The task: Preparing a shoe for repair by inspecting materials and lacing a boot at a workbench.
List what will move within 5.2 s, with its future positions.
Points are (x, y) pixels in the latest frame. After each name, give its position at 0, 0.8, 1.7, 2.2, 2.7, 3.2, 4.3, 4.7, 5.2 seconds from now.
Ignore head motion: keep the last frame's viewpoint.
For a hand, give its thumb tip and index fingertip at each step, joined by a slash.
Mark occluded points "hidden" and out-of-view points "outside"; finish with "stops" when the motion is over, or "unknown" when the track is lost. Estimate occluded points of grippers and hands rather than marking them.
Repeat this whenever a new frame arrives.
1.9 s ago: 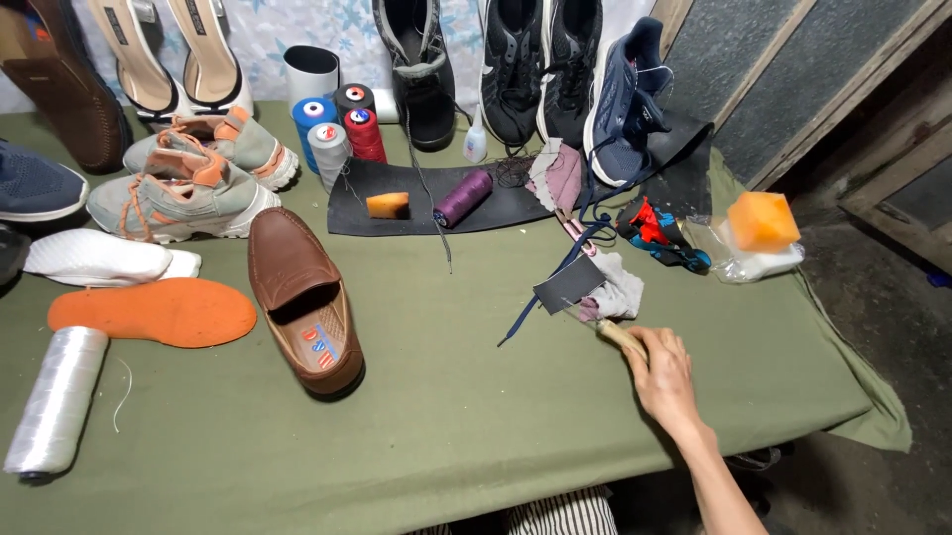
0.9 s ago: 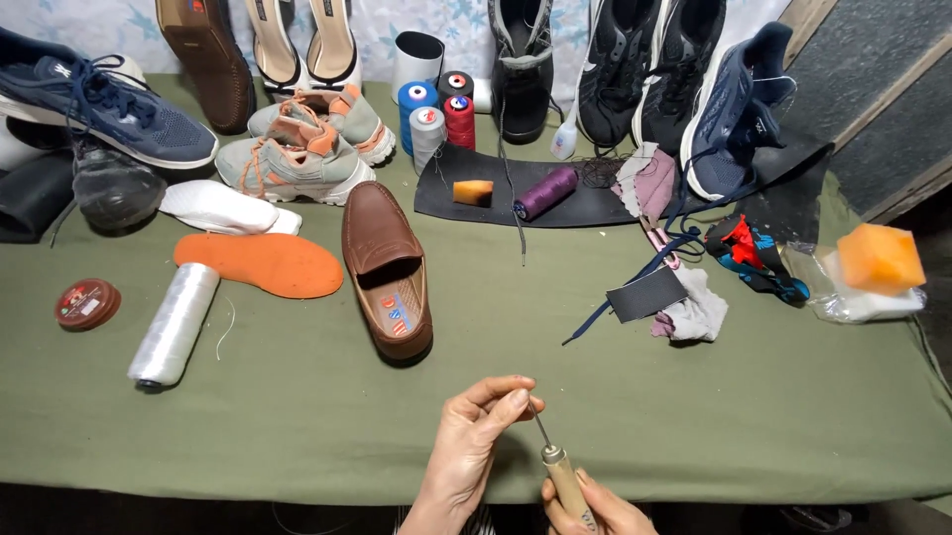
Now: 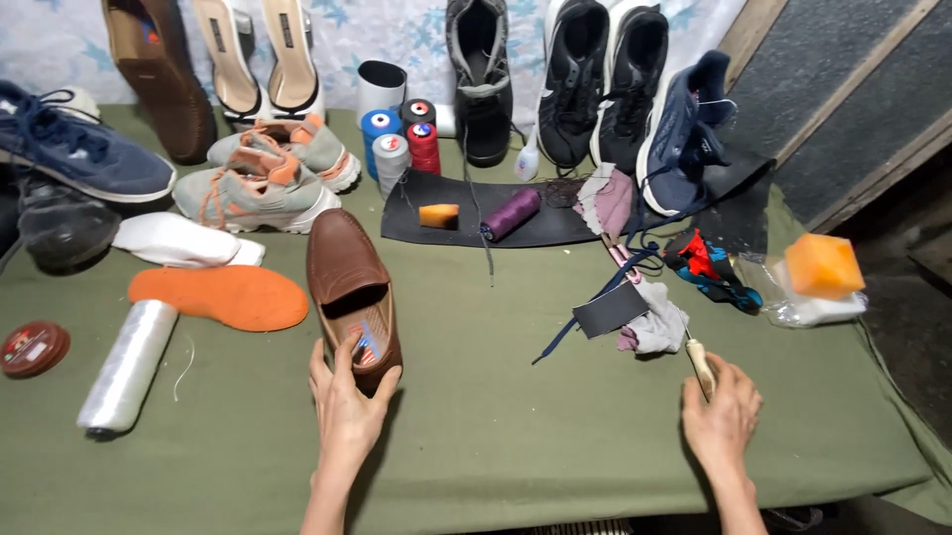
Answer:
brown leather loafer: (351, 297) (312, 333) stops
black patch with white backing: (610, 309) (605, 298) (518, 422) (482, 448) (482, 446) (486, 464) (501, 459) (505, 453) (497, 429)
left hand: (395, 373)/(361, 334) (335, 412)/(312, 419) (445, 440)/(470, 414) (463, 452)/(466, 443) (458, 445)/(449, 445) (435, 443)/(470, 427) (468, 466)/(479, 445) (460, 471)/(479, 452) (468, 466)/(472, 454)
right hand: (692, 381)/(708, 357) (623, 311)/(614, 315) (561, 448)/(549, 442) (540, 478)/(509, 475) (517, 478)/(508, 468) (550, 460)/(532, 444) (528, 463)/(547, 468) (531, 461)/(522, 432) (510, 472)/(504, 457)

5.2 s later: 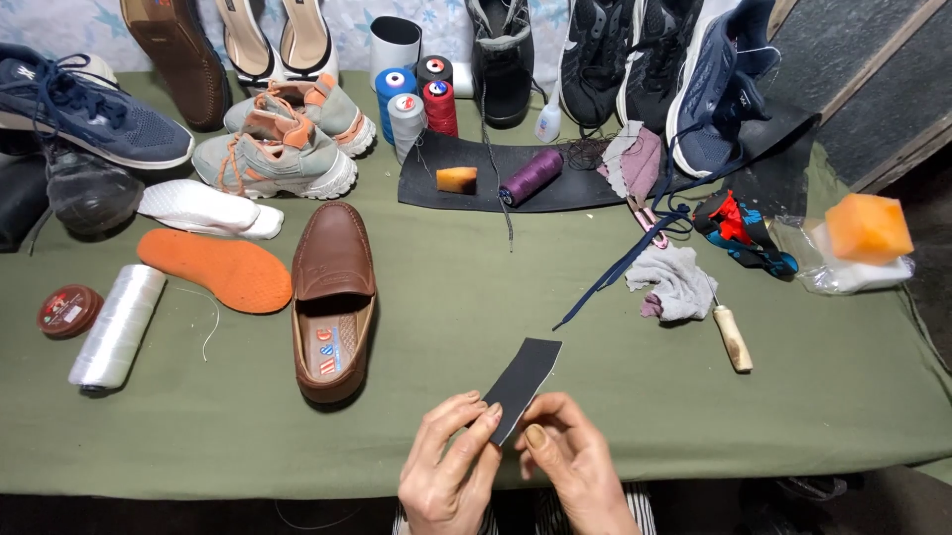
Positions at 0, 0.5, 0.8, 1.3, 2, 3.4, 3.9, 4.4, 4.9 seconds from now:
black patch with white backing: (521, 386) (519, 385) (519, 382) (525, 388) (503, 383) (515, 395) (526, 399) stops
left hand: (490, 424)/(495, 412) (498, 432)/(501, 418) (499, 437)/(506, 418) (505, 448)/(511, 423) (487, 453)/(495, 424) (503, 447)/(511, 422) (506, 456)/(513, 420) (514, 467)/(517, 421) (509, 466)/(517, 423)
right hand: (532, 432)/(526, 418) (513, 432)/(513, 434) (513, 428)/(515, 433) (517, 440)/(495, 418) (484, 463)/(512, 449) (515, 463)/(527, 430) (520, 462)/(515, 440) (522, 455)/(524, 449) (517, 449)/(518, 450)

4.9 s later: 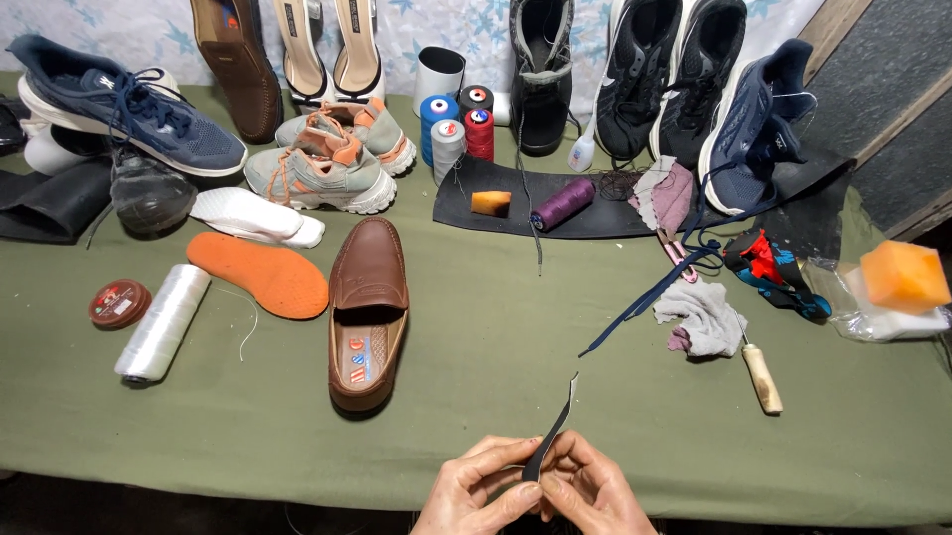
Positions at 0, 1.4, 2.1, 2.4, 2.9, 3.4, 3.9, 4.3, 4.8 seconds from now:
left hand: (536, 490)/(544, 448) (544, 477)/(551, 445) (538, 482)/(546, 458) (540, 492)/(546, 461) (538, 486)/(542, 462) (537, 482)/(536, 476) stops
right hand: (543, 474)/(543, 475) (556, 467)/(558, 471) (549, 473)/(554, 478) (554, 470)/(562, 473) (547, 471)/(557, 473) (543, 473)/(551, 471) stops

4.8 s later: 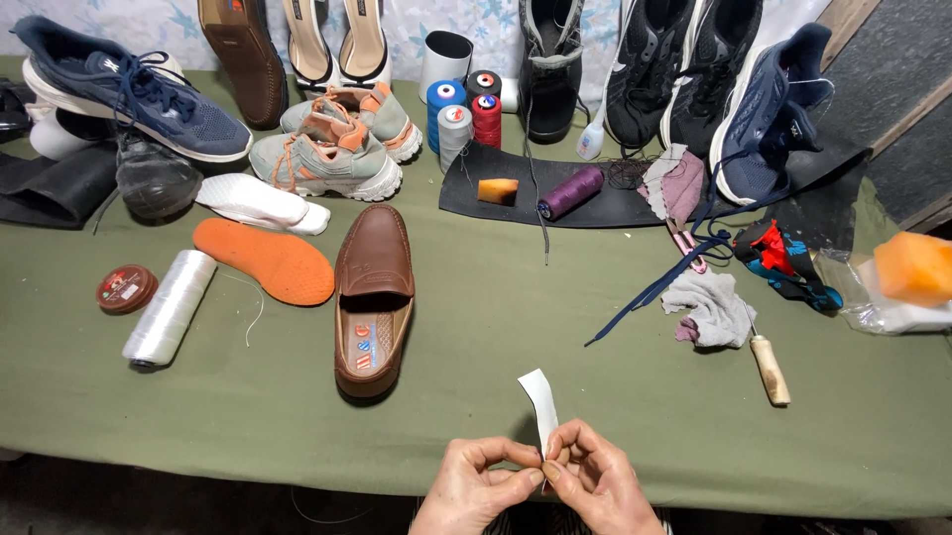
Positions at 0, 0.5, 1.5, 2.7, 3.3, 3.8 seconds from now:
black patch with white backing: (543, 412) (540, 404) (540, 412) (508, 396) (524, 403) (538, 414)
left hand: (538, 475)/(541, 466) (532, 469)/(534, 465) (531, 461)/(534, 463) (516, 446)/(519, 445) (522, 459)/(523, 459) (521, 462)/(523, 460)
right hand: (545, 465)/(551, 461) (543, 460)/(551, 450) (542, 457)/(551, 438) (537, 453)/(528, 447) (540, 456)/(541, 456) (544, 463)/(548, 465)

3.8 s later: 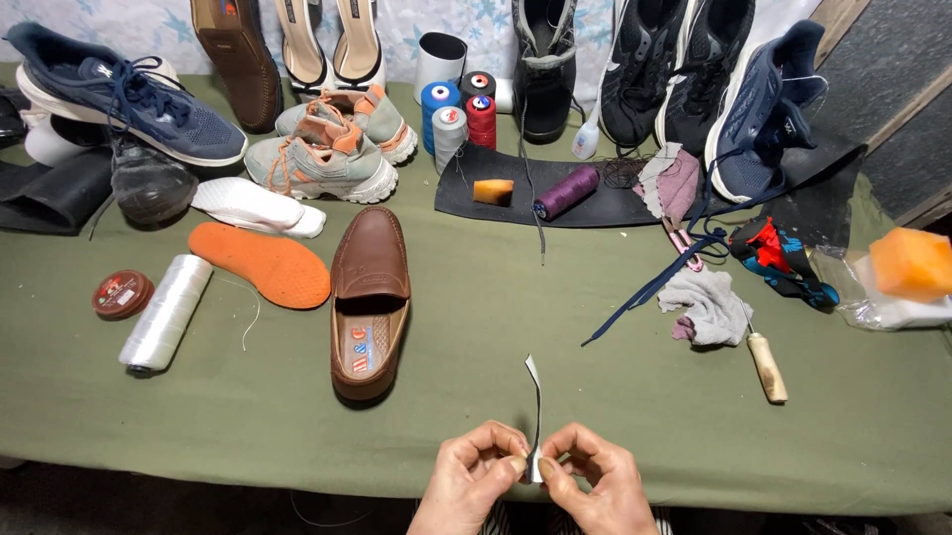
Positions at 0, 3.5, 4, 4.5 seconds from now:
black patch with white backing: (537, 415) (622, 240) stops
black work boot with grey lining: (544, 70) (537, 30) outside (577, 226)
left hand: (519, 463)/(521, 461) (523, 86)/(513, 83) (493, 88)/(497, 50) (465, 194)/(514, 173)

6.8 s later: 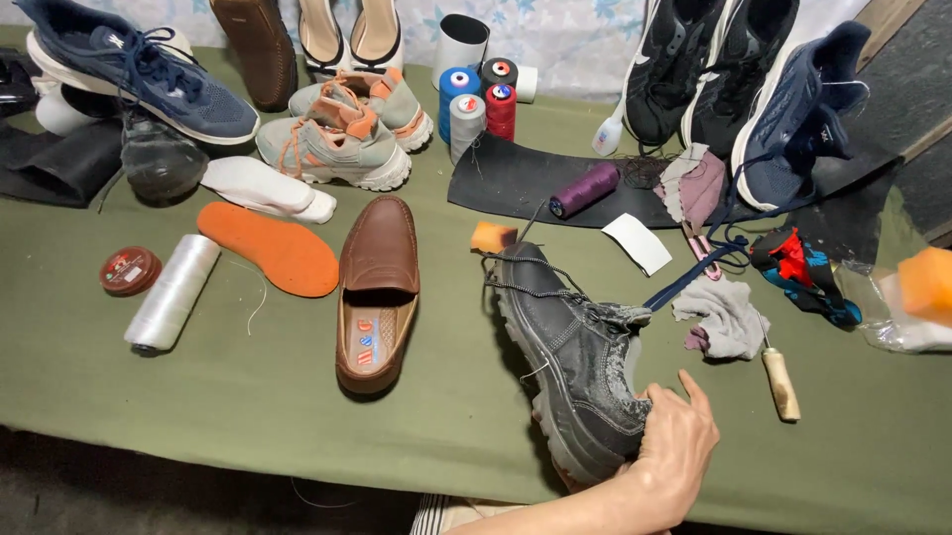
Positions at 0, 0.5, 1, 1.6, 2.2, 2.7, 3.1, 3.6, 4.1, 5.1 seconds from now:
black patch with white backing: (637, 244) (637, 244) (637, 244) (637, 244) (637, 244) (622, 234) (645, 247) (632, 332) (634, 367) (638, 392)
black work boot with grey lining: (573, 364) (575, 363) (532, 366) (519, 358) (497, 362) (503, 358) (509, 358) (519, 355) stops
left hand: (670, 425)/(684, 374) (655, 428)/(676, 377) (637, 421)/(651, 372) (593, 455)/(581, 399) (535, 472)/(538, 457) (549, 423)/(545, 424) (571, 435)/(555, 422) (586, 455)/(570, 424) (586, 457)/(579, 415) (580, 460)/(556, 448)

